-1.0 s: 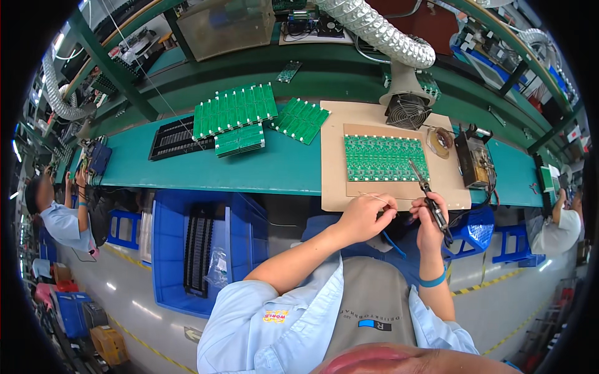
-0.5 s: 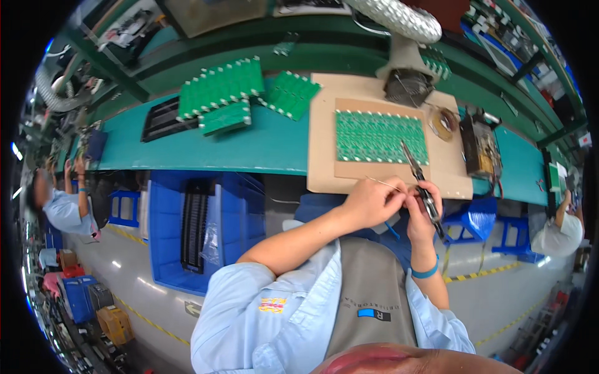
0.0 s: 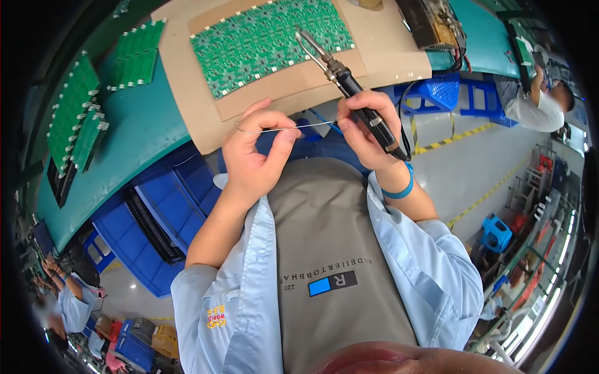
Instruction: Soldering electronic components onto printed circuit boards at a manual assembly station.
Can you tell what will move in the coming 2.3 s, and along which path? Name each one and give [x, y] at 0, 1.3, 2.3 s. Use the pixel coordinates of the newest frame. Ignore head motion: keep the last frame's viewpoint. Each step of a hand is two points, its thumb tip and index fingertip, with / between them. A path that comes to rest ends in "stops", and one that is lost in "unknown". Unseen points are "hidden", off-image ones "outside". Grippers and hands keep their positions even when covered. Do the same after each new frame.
black soldering iron: [357, 96] [353, 87] [375, 90]
thin solder wire: [285, 128] [235, 78] [231, 64]
left hand: [294, 134]/[293, 130] [246, 84]/[252, 79] [248, 71]/[252, 67]
right hand: [341, 124]/[348, 100] [341, 114]/[342, 92] [362, 107]/[373, 77]

